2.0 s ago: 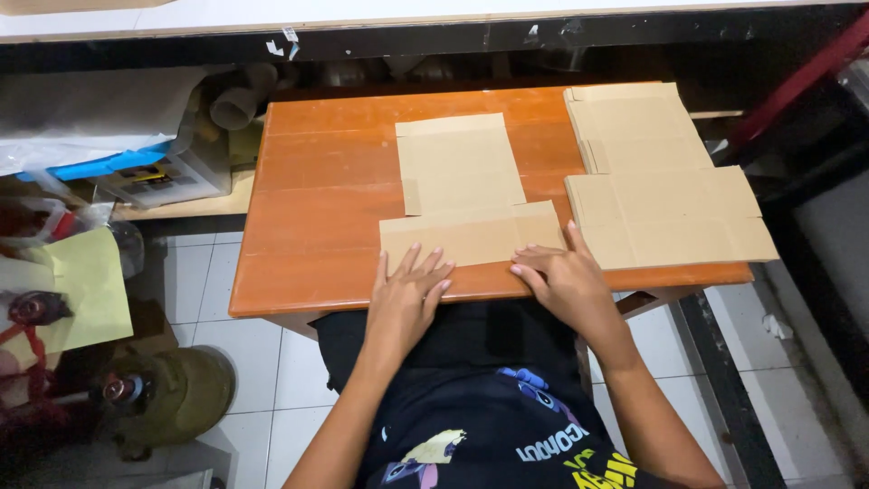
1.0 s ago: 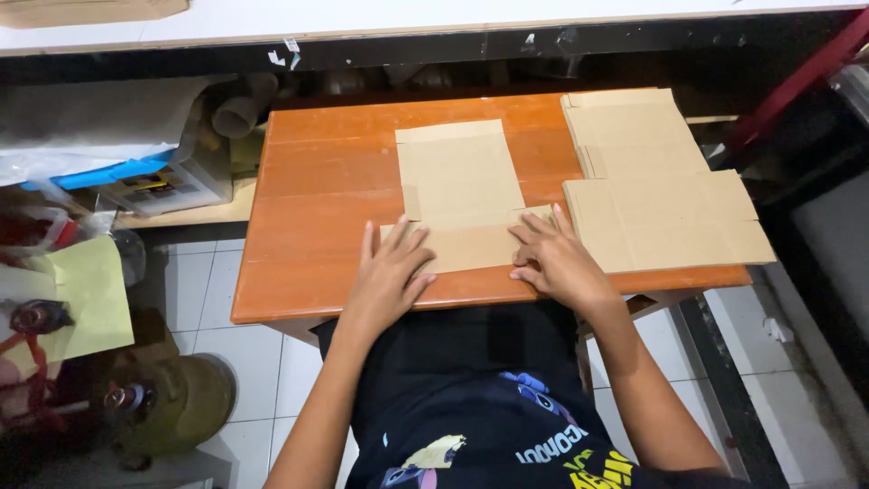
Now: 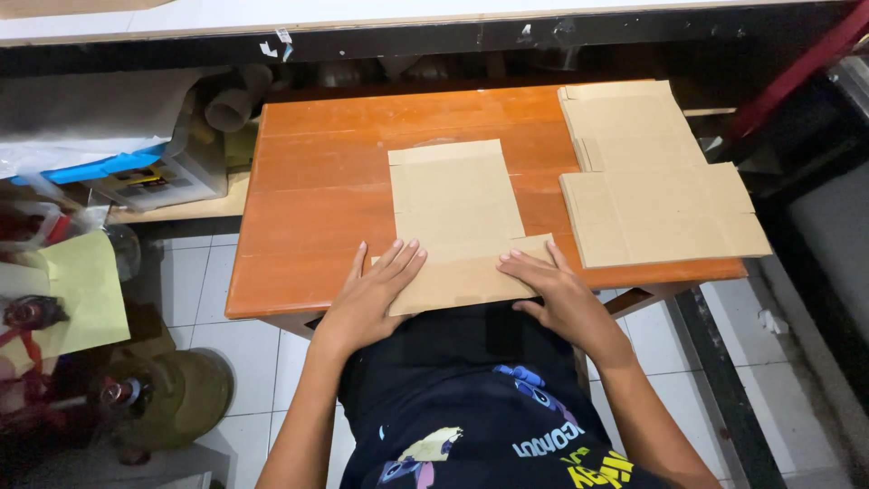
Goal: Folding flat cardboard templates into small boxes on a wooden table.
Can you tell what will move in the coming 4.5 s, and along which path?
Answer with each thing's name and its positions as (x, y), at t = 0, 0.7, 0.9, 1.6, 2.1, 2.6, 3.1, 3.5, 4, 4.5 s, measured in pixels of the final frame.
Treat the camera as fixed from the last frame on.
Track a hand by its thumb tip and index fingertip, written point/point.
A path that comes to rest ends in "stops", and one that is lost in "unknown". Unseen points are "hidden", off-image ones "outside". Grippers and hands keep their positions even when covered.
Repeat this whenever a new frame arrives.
T-shaped brown cardboard box template: (460, 236) (460, 236) (458, 236) (453, 215) (454, 209) stops
left hand: (414, 319)/(426, 258) (415, 315)/(421, 269) (414, 304)/(416, 267) (415, 234)/(395, 216) (416, 232)/(386, 193) (443, 240)/(435, 206) (473, 246)/(468, 202) (448, 245)/(430, 198) (466, 248)/(452, 198) (451, 250)/(434, 199)
right hand: (514, 312)/(497, 269) (517, 284)/(508, 269) (517, 272)/(511, 264) (510, 220)/(502, 202) (484, 231)/(483, 202) (445, 239)/(440, 202) (494, 244)/(487, 203) (497, 248)/(491, 205) (491, 242)/(485, 205) (501, 248)/(495, 203)

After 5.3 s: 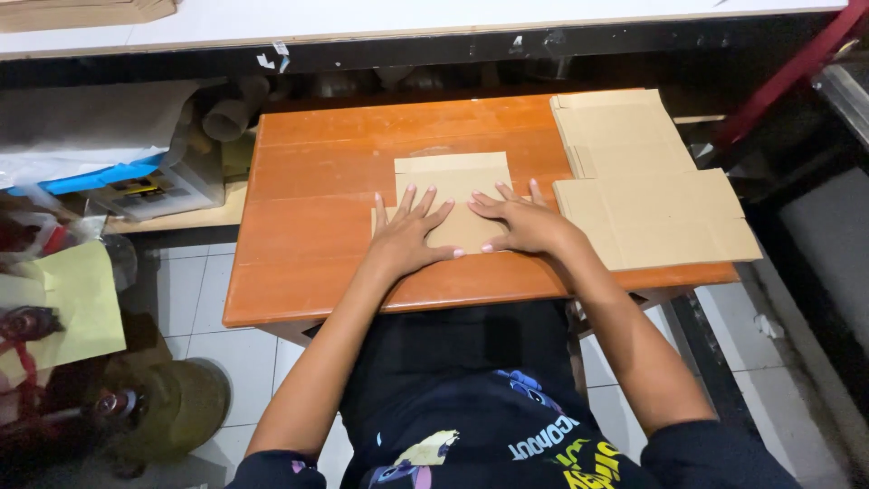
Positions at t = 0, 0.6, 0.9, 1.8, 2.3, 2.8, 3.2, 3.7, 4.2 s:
left hand: (463, 254)/(452, 203) (467, 241)/(463, 206) (481, 241)/(463, 196) (436, 246)/(416, 205) (467, 273)/(458, 234) (446, 278)/(448, 247) (451, 267)/(448, 238) (440, 235)/(442, 196) (435, 224)/(425, 202)
right hand: (481, 254)/(471, 206) (491, 242)/(491, 209) (492, 246)/(497, 209) (471, 278)/(487, 239) (471, 286)/(482, 243) (470, 291)/(478, 249) (467, 273)/(480, 237) (479, 241)/(476, 207) (475, 242)/(474, 183)

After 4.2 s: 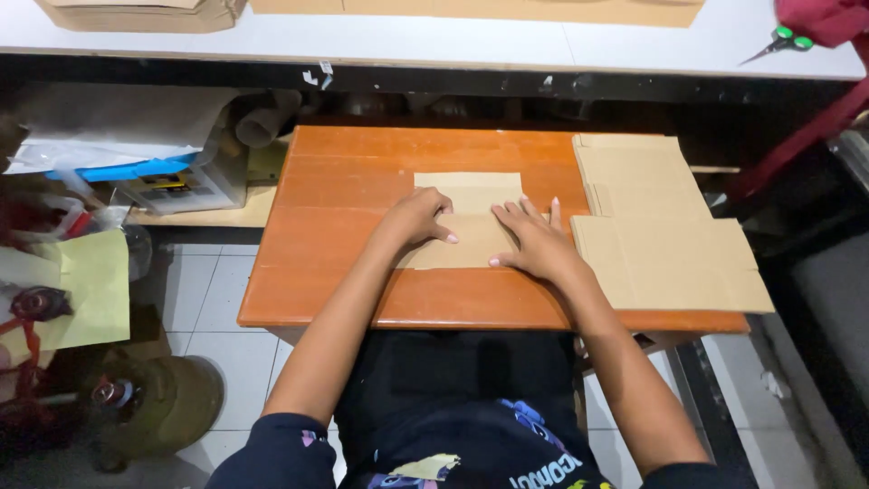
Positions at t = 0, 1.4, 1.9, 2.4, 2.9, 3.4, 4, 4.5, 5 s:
T-shaped brown cardboard box template: (470, 231) (471, 235) (472, 234) (472, 229) (469, 244) stops
left hand: (453, 244)/(445, 222) (470, 283)/(460, 251) (441, 284)/(431, 251) (440, 279)/(448, 241) (443, 347)/(453, 321) (437, 183)/(435, 158) (447, 180)/(433, 148) (440, 179)/(441, 159) (437, 185)/(441, 172)
right hand: (491, 265)/(495, 209) (500, 304)/(502, 263) (516, 302)/(525, 266) (517, 280)/(507, 240) (537, 321)/(523, 319) (546, 271)/(518, 261) (457, 178)/(465, 150) (446, 179)/(449, 151) (440, 188)/(437, 177)

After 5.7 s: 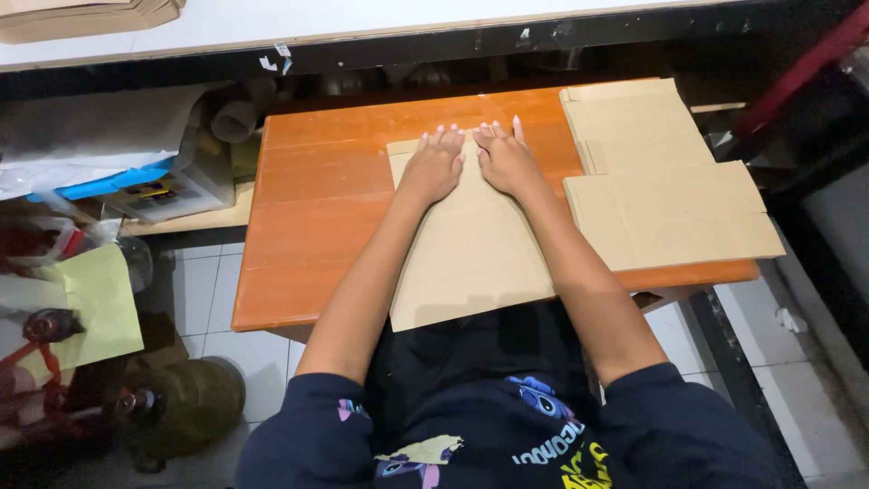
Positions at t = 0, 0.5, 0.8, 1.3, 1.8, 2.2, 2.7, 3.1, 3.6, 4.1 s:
T-shaped brown cardboard box template: (464, 224) (461, 227) (451, 229) (447, 228) (441, 227) (440, 227) (442, 225) (441, 224) (444, 222) (444, 216)
left hand: (462, 156)/(462, 134) (434, 157)/(426, 135) (434, 157)/(435, 139) (427, 156)/(431, 138) (430, 158)/(433, 138) (433, 159)/(436, 142) (434, 155)/(435, 137) (417, 149)/(410, 130) (416, 148)/(410, 133) (395, 149)/(393, 135)
right hand: (480, 151)/(473, 136) (475, 149)/(476, 131) (449, 155)/(445, 137) (439, 158)/(438, 140) (437, 156)/(439, 137) (428, 161)/(434, 139) (435, 158)/(443, 137) (446, 151)/(458, 129) (448, 145)/(457, 127) (468, 138)/(468, 128)

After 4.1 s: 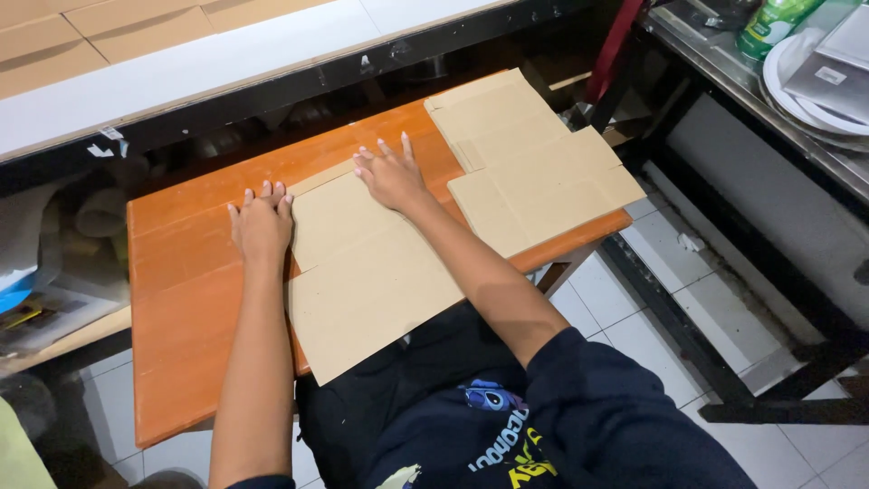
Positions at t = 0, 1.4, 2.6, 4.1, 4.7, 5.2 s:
left hand: (287, 199)/(282, 186) (299, 201)/(276, 196) (313, 199)/(319, 190) (353, 241)/(326, 188) (346, 241)/(325, 194) (336, 230)/(329, 204)
right hand: (356, 171)/(355, 160) (350, 173)/(352, 159) (382, 213)/(382, 213) (350, 233)/(334, 199) (374, 222)/(357, 191) (376, 216)/(362, 189)

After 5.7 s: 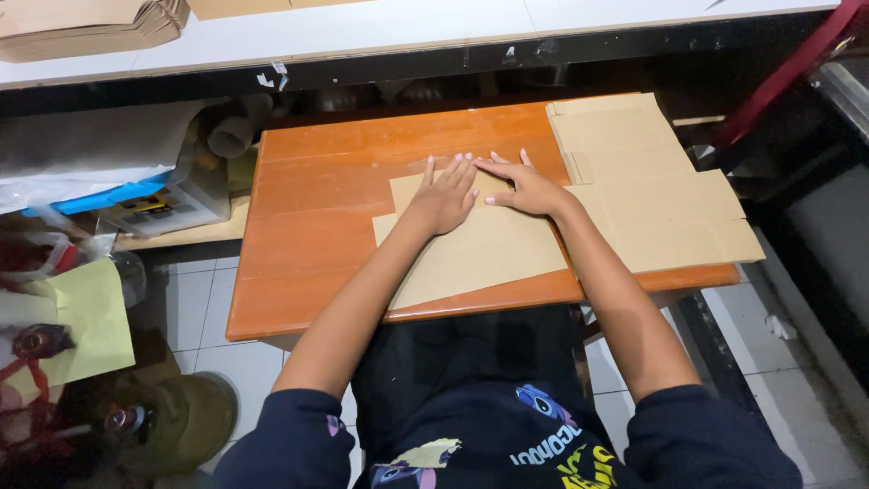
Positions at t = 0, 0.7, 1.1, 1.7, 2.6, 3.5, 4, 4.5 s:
T-shaped brown cardboard box template: (460, 232) (454, 234) (457, 231) (460, 233) (454, 232) (449, 261) stops
left hand: (477, 191)/(475, 165) (432, 209)/(416, 172) (435, 217)/(415, 172) (417, 238)/(408, 159) (381, 171)/(375, 144) (390, 187)/(381, 167) (390, 188)/(376, 150) (390, 188)/(382, 152)
right hand: (482, 203)/(472, 163) (455, 208)/(453, 175) (441, 219)/(433, 183) (490, 172)/(483, 164) (488, 187)/(484, 164) (425, 195)/(421, 181) (417, 180)/(413, 168) (416, 183)/(411, 171)

